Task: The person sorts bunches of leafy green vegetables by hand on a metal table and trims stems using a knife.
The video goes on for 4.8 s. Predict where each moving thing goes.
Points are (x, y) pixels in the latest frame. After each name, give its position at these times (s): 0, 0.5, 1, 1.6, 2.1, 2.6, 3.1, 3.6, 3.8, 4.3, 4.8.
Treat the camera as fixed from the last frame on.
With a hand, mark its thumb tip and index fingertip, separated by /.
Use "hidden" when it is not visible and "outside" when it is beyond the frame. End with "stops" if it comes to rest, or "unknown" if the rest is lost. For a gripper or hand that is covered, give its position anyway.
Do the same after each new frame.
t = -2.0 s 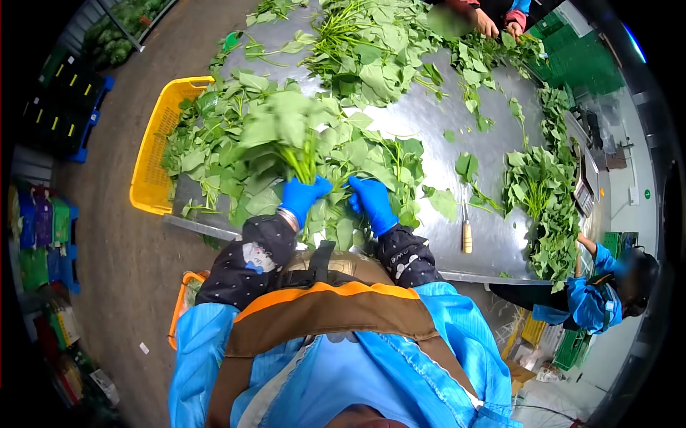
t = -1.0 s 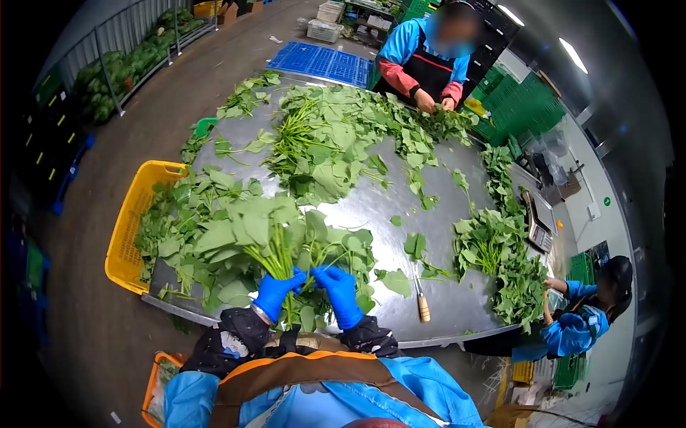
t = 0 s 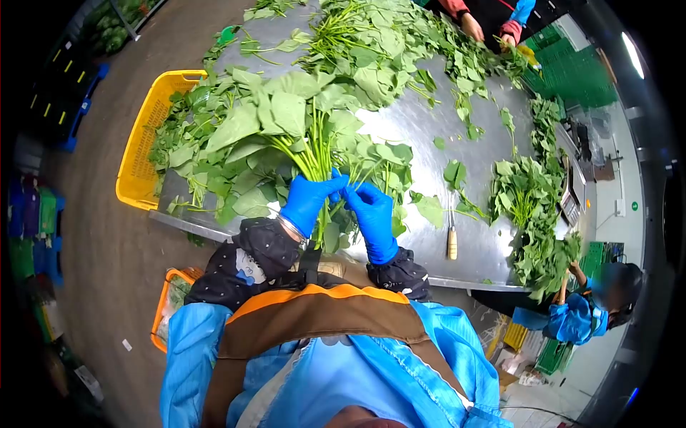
bunch of leafy greens: (298, 134) (292, 143) (277, 150) (291, 158) (268, 156) (262, 155) (289, 151) (291, 155) (285, 155) (279, 157) (230, 147)
left hand: (342, 179)/(341, 178) (335, 193)/(332, 184) (323, 197)/(317, 195) (314, 190)/(323, 185) (299, 180)/(299, 200) (302, 172)/(311, 174) (329, 191)/(336, 186) (329, 192)/(332, 185) (322, 186)/(320, 177) (313, 186)/(317, 184) (259, 169)/(265, 157)
right hand: (347, 190)/(346, 190) (344, 191)/(341, 197) (347, 195)/(353, 198) (311, 185)/(314, 177) (394, 170)/(393, 181) (397, 187)/(393, 186) (339, 214)/(338, 215) (339, 200)/(338, 195) (375, 190)/(378, 172) (316, 218)/(319, 212) (334, 159)/(341, 157)

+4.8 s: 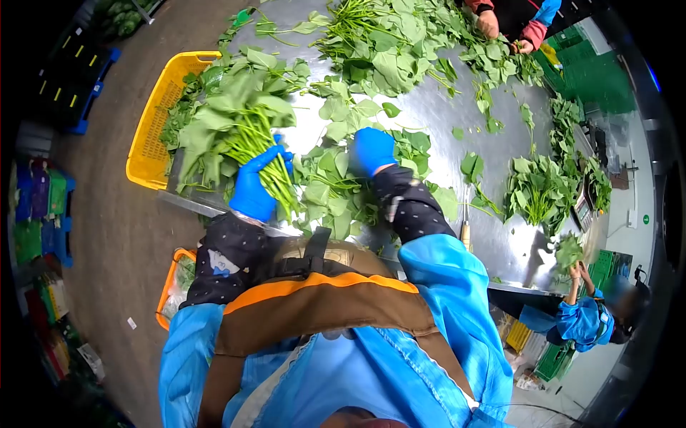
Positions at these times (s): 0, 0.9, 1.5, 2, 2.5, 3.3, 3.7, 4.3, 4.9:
bunch of leafy greens: (241, 126) (306, 108) (310, 131) (266, 129) (262, 123) (257, 116) (249, 108) (291, 116) (297, 127)
left hand: (270, 150)/(277, 137) (365, 153)/(361, 140) (338, 164)/(336, 152) (304, 148)/(311, 145) (296, 136)/(302, 137) (304, 143)/(307, 132) (290, 127)/(289, 124) (327, 154)/(335, 143) (331, 163)/(337, 158)
right hand: (349, 143)/(357, 141) (352, 104)/(361, 109) (348, 169)/(345, 162) (350, 201)/(344, 192) (326, 180)/(331, 149) (345, 196)/(347, 197) (343, 177)/(347, 156) (330, 182)/(332, 196) (350, 160)/(339, 164)

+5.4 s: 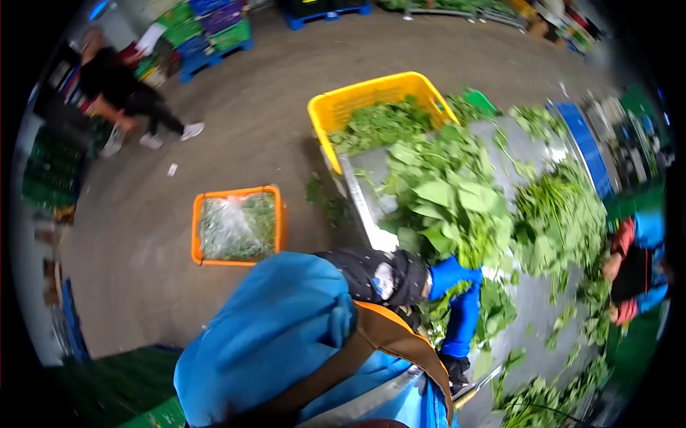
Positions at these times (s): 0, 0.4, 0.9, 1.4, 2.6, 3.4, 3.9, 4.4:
bunch of leafy greens: (450, 219) (449, 219) (423, 256) (413, 289) (416, 293) (465, 267) (450, 301) (488, 391)
curved knife with wooden handle: (478, 386) (478, 386) (478, 386) (480, 389) (477, 305) (491, 323) stops
left hand: (481, 277)/(483, 269) (475, 293)/(472, 288) (449, 326)/(453, 322) (482, 296)/(475, 286) (475, 309)/(468, 304) (492, 324)/(527, 330) (642, 176)/(651, 122) (571, 300)/(577, 288)
right hand: (471, 290)/(464, 280) (449, 292)/(445, 304) (445, 337)/(444, 330) (471, 390)/(480, 395) (477, 309)/(485, 303) (473, 324)/(480, 325) (459, 362)/(466, 351) outside

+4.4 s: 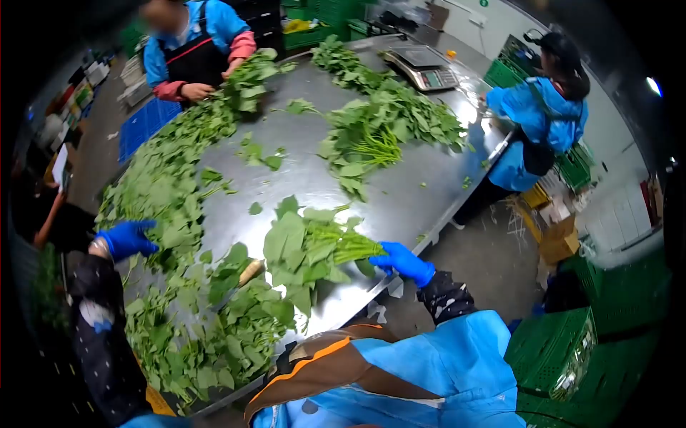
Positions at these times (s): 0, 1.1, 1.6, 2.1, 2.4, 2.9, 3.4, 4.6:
bunch of leafy greens: (316, 248) (347, 160) (347, 160) (347, 160) (347, 160) hidden hidden hidden
curved knife with wooden handle: (240, 281) (240, 281) (236, 280) (253, 263) (251, 262) (246, 262) (243, 258) (235, 258)
pile of loose leaves: (209, 337) (209, 337) (209, 337) (162, 337) (145, 362) stops
bunch of leafy greens: hidden hidden (154, 228) (154, 228) (154, 228) (146, 212) (138, 206) (150, 213)
left hand: (153, 249)/(155, 226) (305, 317)/(289, 300) (273, 324)/(264, 309) (161, 360)/(150, 349) (129, 354)/(117, 352) (135, 225)/(118, 220) (125, 214)/(118, 212) (132, 237)/(129, 230)
right hand: (372, 260)/(370, 259) (368, 182)/(363, 170) (241, 285)/(237, 276) (258, 275)/(257, 267) (256, 272)/(256, 266) (256, 268)/(255, 261) stops

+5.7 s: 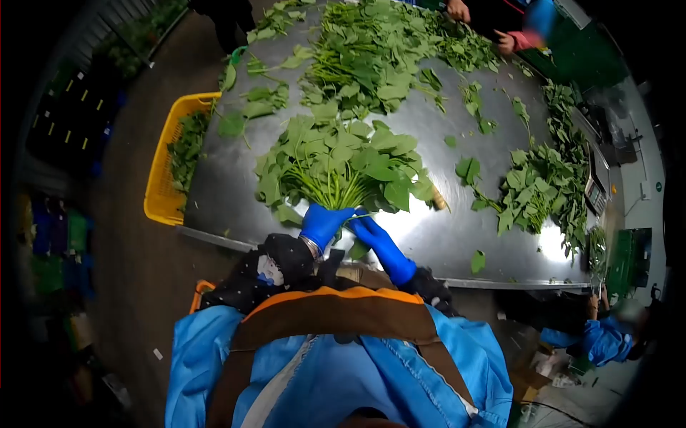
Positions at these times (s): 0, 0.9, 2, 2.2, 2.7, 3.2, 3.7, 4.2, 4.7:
curved knife with wooden handle: (433, 193) (433, 193) (433, 193) (433, 193) (433, 193) (427, 183) (375, 199) (362, 188) (361, 196)
bunch of leafy greens: (338, 171) (340, 183) (345, 165) (316, 191) (304, 213) (291, 176) (298, 188) stops
left hand: (351, 212)/(347, 206) (355, 237)/(357, 222) (354, 265)/(380, 221) (352, 249)/(380, 203) (356, 246)/(366, 222) (330, 178)/(329, 165) (336, 183)/(328, 178) stops
right hand: (357, 226)/(351, 218) (360, 209)/(348, 209) (359, 222)/(353, 203) (370, 251)/(352, 232) (371, 251)/(365, 232) (427, 199)/(437, 196) (370, 209)/(383, 196) (364, 195)/(368, 192) (359, 200)/(364, 196)

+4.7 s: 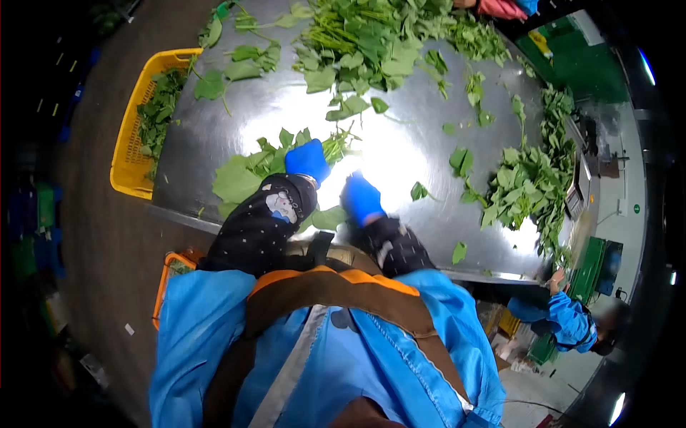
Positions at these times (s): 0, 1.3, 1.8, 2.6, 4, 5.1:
curved knife with wooden handle: (349, 177) (448, 207) stops
bunch of leafy greens: (279, 166) (330, 151) stops
small handful of leafy stems: hidden hidden hidden hidden (404, 160) (332, 107)
left hand: (324, 161)/(318, 154) (302, 214)/(303, 178) (301, 212)/(305, 178) (309, 218)/(312, 188) (347, 202)/(348, 187) (365, 156)/(378, 165)
right hand: (348, 182)/(354, 177) (406, 242)/(409, 238) (400, 244)/(398, 245) (403, 249)/(401, 248) (413, 214)/(398, 213) (393, 190)/(398, 185)

